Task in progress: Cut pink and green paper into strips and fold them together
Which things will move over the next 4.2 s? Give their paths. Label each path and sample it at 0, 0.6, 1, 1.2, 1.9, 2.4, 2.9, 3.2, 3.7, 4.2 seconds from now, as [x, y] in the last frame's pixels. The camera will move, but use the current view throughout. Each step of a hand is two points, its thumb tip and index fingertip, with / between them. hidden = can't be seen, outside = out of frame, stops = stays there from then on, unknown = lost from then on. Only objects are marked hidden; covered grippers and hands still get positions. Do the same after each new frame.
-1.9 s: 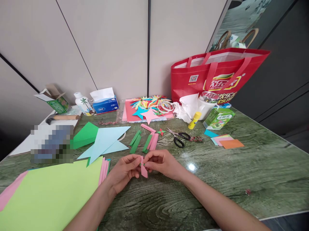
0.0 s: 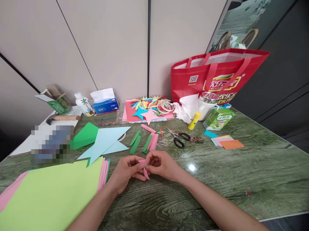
pink and green folded paper piece: [144, 167] [144, 163] [145, 162] [144, 161] [143, 161] [144, 165] [145, 166] [146, 162] stops
left hand: [147, 163]/[148, 165] [146, 159]/[145, 159] [147, 163]/[144, 158] [146, 161]/[142, 158] [143, 156]/[143, 159] [143, 158]/[142, 160] [143, 160]/[142, 164] stops
right hand: [146, 169]/[147, 167] [143, 168]/[145, 163] [145, 166]/[146, 162] [145, 165]/[145, 158] [145, 164]/[142, 158] [144, 167]/[142, 162] [143, 168]/[145, 164] [144, 167]/[144, 160] [144, 169]/[143, 162] [145, 167]/[144, 159]

